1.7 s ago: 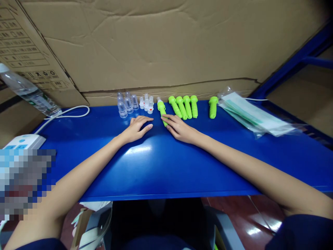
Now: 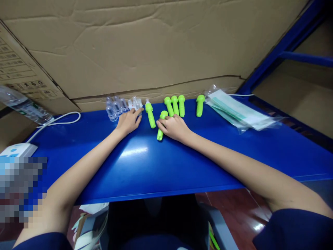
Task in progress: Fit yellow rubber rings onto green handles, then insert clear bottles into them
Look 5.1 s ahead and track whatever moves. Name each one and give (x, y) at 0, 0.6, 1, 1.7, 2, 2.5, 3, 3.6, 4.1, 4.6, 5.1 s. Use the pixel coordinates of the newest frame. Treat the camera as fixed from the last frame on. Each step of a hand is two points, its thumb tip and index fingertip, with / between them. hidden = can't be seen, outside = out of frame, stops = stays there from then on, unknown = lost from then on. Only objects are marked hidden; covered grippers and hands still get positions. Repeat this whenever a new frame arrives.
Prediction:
green handle: (162, 126) (163, 128) (156, 120) (148, 126) (153, 118) (149, 123) (148, 125) stops
small white translucent insert: (139, 111) (133, 120) (129, 124) (129, 126) (127, 119) (133, 124) (132, 127) stops
left hand: (141, 116)/(143, 109) (133, 121)/(135, 117) (133, 125)/(131, 122) (134, 130)/(127, 125) (129, 120)/(129, 118) (136, 127)/(134, 121) (139, 132)/(136, 121) (138, 132)/(136, 122) (138, 131)/(137, 122) (138, 131)/(138, 123) (138, 132)/(137, 125)
right hand: (158, 122)/(160, 125) (156, 127)/(159, 126) (153, 127)/(150, 117) (151, 133)/(143, 125) (154, 124)/(154, 114) (154, 126)/(150, 119) (154, 127)/(149, 120) (152, 130)/(153, 124) stops

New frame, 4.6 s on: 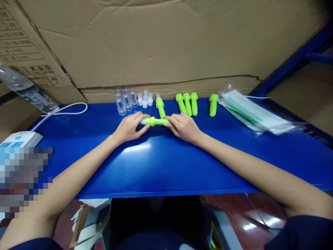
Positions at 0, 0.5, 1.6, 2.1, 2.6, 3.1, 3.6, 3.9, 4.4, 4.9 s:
left hand: (149, 126)/(150, 117) (149, 127)/(148, 120) (150, 125)/(149, 120) (150, 127)/(150, 120) (150, 129)/(150, 122) (151, 130)/(150, 123) (151, 130)/(150, 123) (153, 135)/(151, 122) (153, 131)/(151, 122) (156, 135)/(155, 112)

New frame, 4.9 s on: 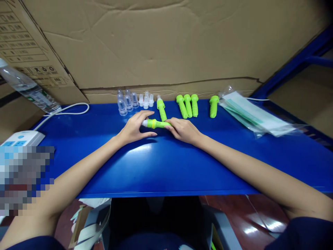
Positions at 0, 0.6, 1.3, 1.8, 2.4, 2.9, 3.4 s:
green handle: (159, 124) (159, 121) (172, 108) (177, 107) (172, 111) (169, 113) (170, 113)
small white translucent insert: (145, 123) (142, 119) (157, 93) (170, 93) (163, 101) stops
left hand: (157, 135)/(155, 113) (151, 130)/(143, 99) (149, 124)/(139, 100) (147, 121)/(144, 103) (148, 121)/(149, 112) (150, 124)/(151, 119) (149, 123)/(149, 117)
right hand: (166, 127)/(164, 124) (166, 125)/(163, 124) (179, 108)/(175, 110) (175, 112)/(179, 106) (170, 117)/(170, 107) (165, 123)/(164, 109) (173, 113)/(173, 103)

